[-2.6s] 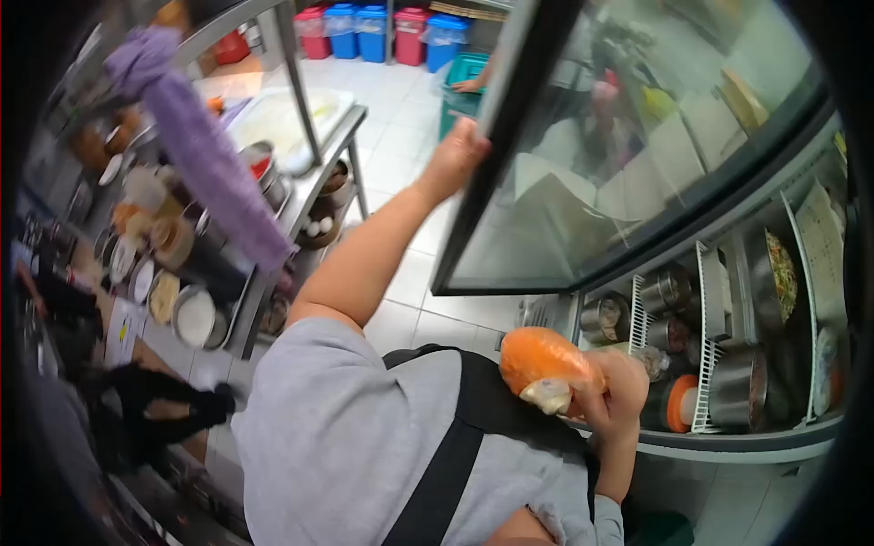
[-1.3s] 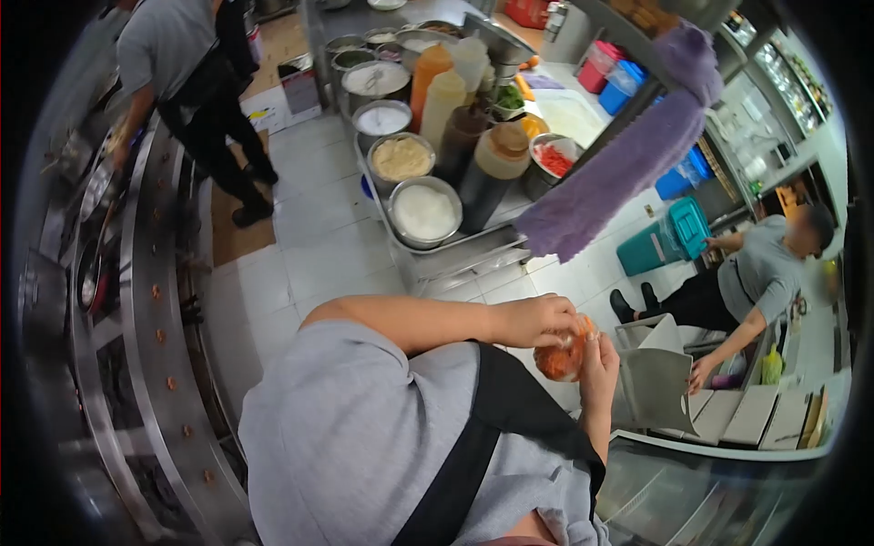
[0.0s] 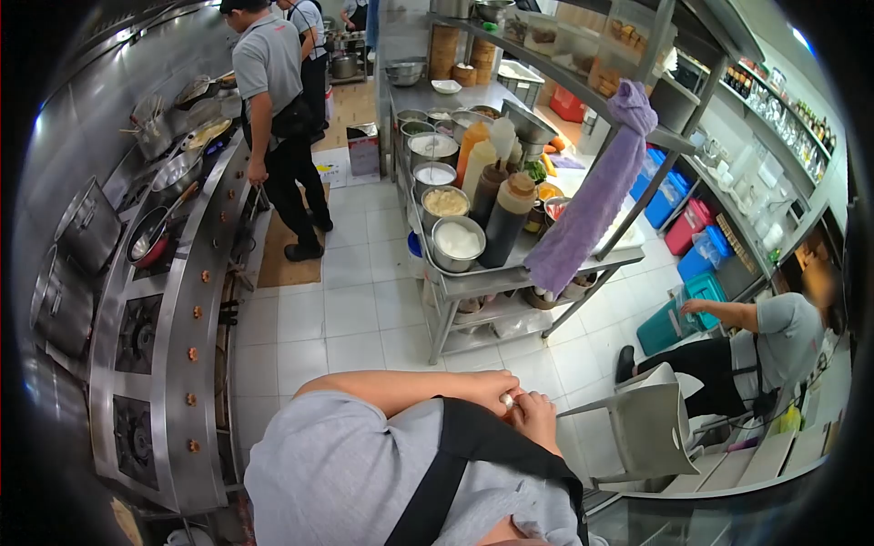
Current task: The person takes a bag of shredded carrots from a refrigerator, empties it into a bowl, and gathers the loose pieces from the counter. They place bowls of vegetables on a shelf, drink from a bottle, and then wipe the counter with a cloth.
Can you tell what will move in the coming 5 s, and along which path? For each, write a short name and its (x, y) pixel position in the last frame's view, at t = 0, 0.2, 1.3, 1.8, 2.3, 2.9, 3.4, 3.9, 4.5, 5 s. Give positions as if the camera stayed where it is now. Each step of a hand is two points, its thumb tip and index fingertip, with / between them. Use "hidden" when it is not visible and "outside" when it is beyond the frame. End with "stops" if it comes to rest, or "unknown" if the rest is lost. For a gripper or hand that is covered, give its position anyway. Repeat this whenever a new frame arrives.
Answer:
clear plastic bag of shredded carrots: (509, 401) (518, 401) (529, 394) (607, 343) (674, 300) (656, 258) (654, 234) (643, 216) (610, 169) (571, 123)
left hand: (505, 412)/(510, 397) (511, 383)/(507, 376) (544, 376)/(541, 366) (629, 321)/(635, 308) (669, 268)/(665, 272) (661, 233)/(657, 235) (664, 213)/(660, 215) (655, 199)/(647, 199) (612, 163)/(608, 163) (572, 107)/(572, 107)
right hand: (518, 409)/(518, 402) (534, 405)/(535, 400) (541, 399)/(550, 387) (639, 334)/(613, 326) (692, 290)/(689, 290) (672, 244)/(665, 246) (662, 221)/(661, 221) (656, 206)/(658, 207) (623, 153)/(622, 153) (587, 114)/(585, 113)

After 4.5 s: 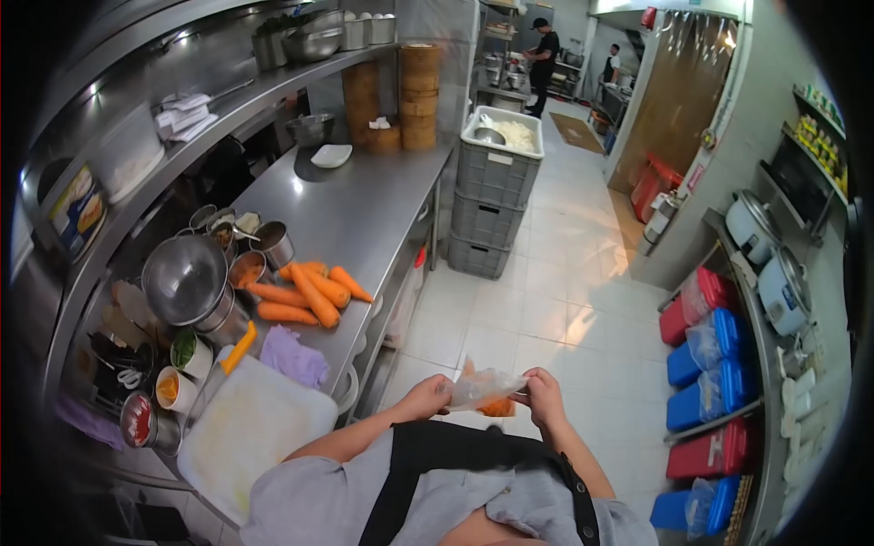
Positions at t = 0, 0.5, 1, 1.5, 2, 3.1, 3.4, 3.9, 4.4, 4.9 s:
clear plastic bag of shredded carrots: (485, 392) (461, 255) (409, 179) (390, 208) (383, 207) (384, 204) (375, 209) stops
steel bowl of pale sliced vegetables: hidden (327, 12) (327, 12) (327, 12) (316, 17) outside (412, 83) (396, 142) (397, 158) (397, 158)
left hand: (451, 397)/(453, 389) (429, 223)/(451, 222) (405, 151)/(387, 143) (380, 191)/(379, 191) (378, 189)/(364, 199) (383, 189)/(363, 192) (367, 194)/(348, 192) (369, 192)/(351, 198) (361, 224)/(352, 229) (362, 227)/(361, 228)
right hand: (526, 378)/(521, 378) (510, 241)/(504, 239) (457, 155)/(450, 156) (409, 32)/(408, 29) (332, 20)/(323, 16) (426, 6)/(426, 3) (442, 82)/(437, 78) (425, 141)/(420, 139) (409, 51)/(407, 49) (332, 25)/(322, 28)

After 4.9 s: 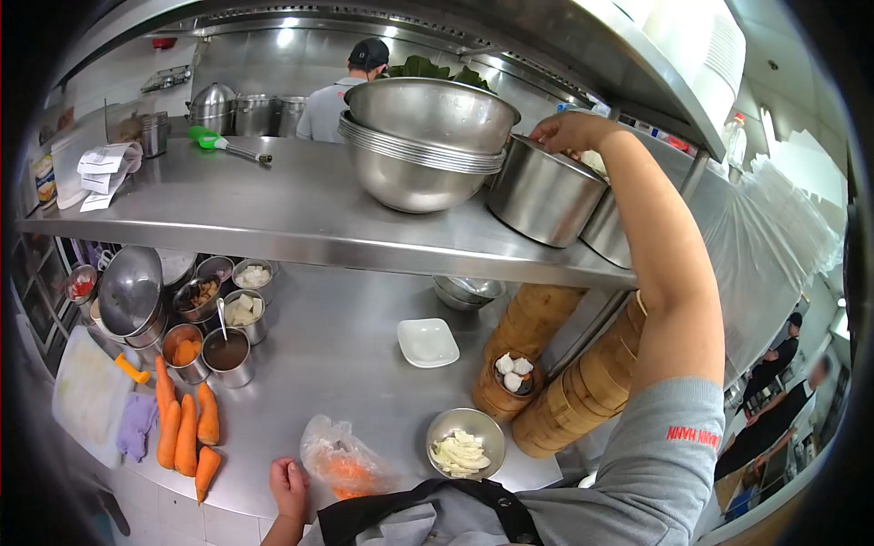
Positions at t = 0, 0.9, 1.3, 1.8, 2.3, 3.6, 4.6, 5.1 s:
clear plastic bag of shredded carrots: (343, 460) (343, 460) (343, 460) (343, 460) (357, 463) (256, 430) stops
small steel container of shredded carrots: hidden hidden (525, 125) (532, 95) hidden (368, 458) stops
left hand: (292, 465)/(293, 463) (297, 466)/(299, 467) (298, 467)/(300, 466) (297, 465)/(299, 466) (349, 468)/(322, 435) (366, 474)/(345, 438) (357, 466)/(349, 439) (364, 464)/(359, 459)
right hand: (548, 151)/(535, 146) (551, 158)/(541, 154) (530, 133)/(529, 130) (561, 89)/(554, 80) (651, 159)/(637, 139) (375, 473)/(365, 430) (391, 448)/(375, 436) (386, 474)/(377, 457)

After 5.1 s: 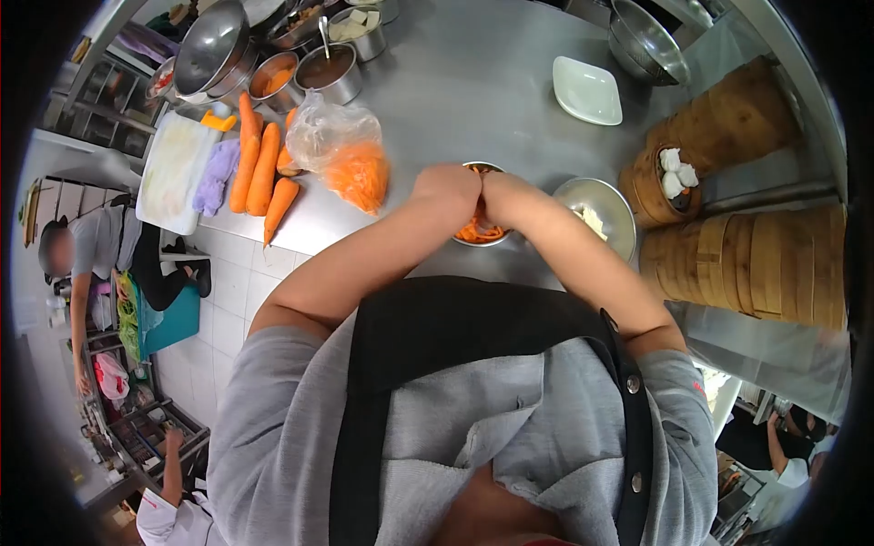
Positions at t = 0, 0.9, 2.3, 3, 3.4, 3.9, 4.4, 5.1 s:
clear plastic bag of shredded carrots: (341, 153) (343, 157) (363, 253) (367, 240) (389, 224) (395, 227) (379, 207) (396, 214)
left hand: (462, 212)/(458, 203) (297, 130)/(275, 127) (338, 256)/(333, 216) (319, 239)/(327, 222) (354, 249)/(358, 219) (339, 251)/(349, 243) (287, 230)/(328, 193) (319, 214)/(352, 192)
right hand: (485, 232)/(483, 208) (481, 192)/(476, 187) (382, 250)/(379, 240) (360, 253)/(354, 253) (382, 246)/(376, 237) (370, 250)/(363, 242) (377, 241)/(371, 234) (354, 240)/(347, 220)

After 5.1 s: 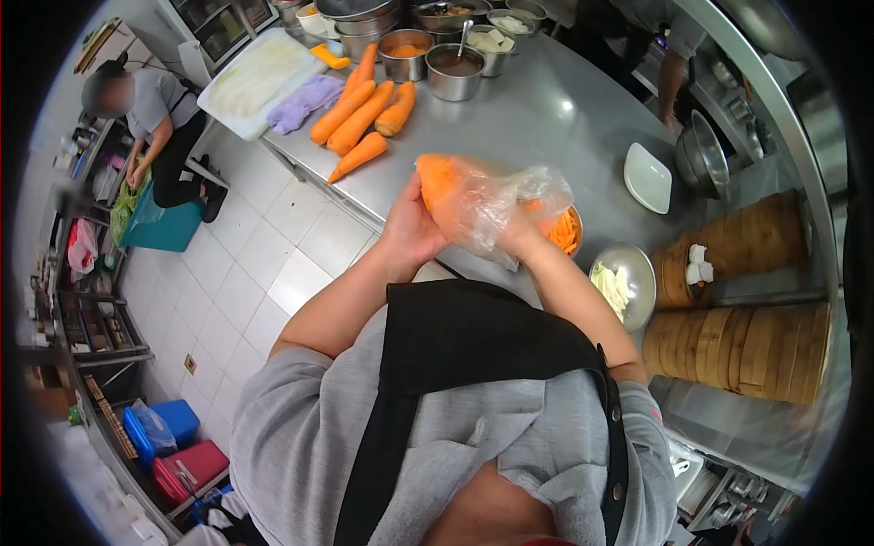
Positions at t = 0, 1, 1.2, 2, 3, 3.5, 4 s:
clear plastic bag of shredded carrots: (485, 205) (591, 196) (592, 205) (580, 174) (465, 135) (464, 146) (475, 146)
left hand: (423, 170)/(461, 167) (556, 131)/(553, 139) (549, 133)/(557, 130) (523, 126)/(563, 144) (406, 95)/(421, 90) (405, 117)/(421, 109) (409, 121)/(427, 116)
right hand: (455, 203)/(448, 186) (563, 173)/(588, 141) (571, 176)/(572, 150) (575, 160)/(577, 140) (549, 229)/(550, 198) (548, 232)/(547, 201) (553, 219)/(568, 176)

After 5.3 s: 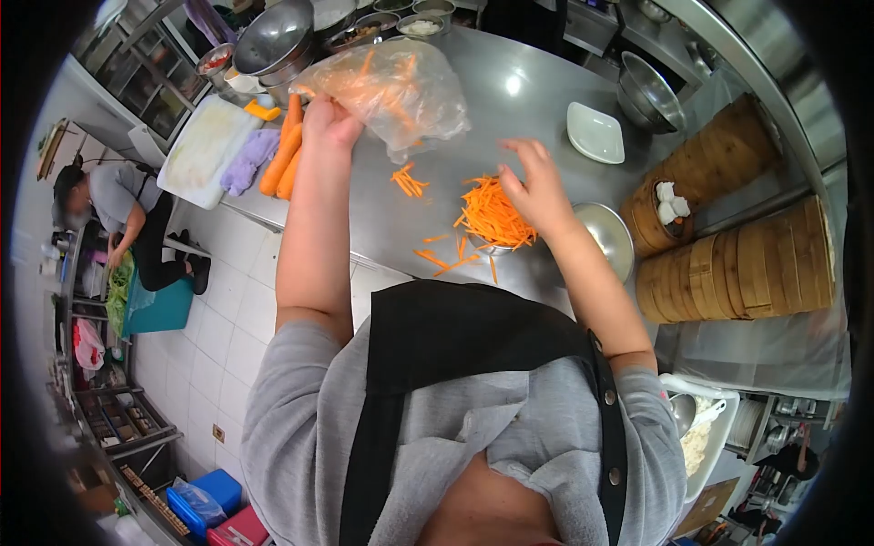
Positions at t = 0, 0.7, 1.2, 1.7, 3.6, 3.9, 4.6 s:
clear plastic bag of shredded carrots: (389, 91) (499, 113) (538, 133) (557, 158) (462, 110) (284, 98) (227, 131)
left hand: (331, 76)/(353, 63) (475, 54)/(479, 29) (567, 83)/(577, 58) (608, 109)/(660, 114) (436, 92)/(452, 80) (270, 110)/(270, 105) (226, 129)/(196, 163)
right hand: (503, 171)/(504, 144) (542, 167)/(538, 140) (540, 160)/(533, 148) (546, 149)/(539, 142) (469, 179)/(466, 147) (538, 227)/(530, 200) (580, 262)/(588, 250)

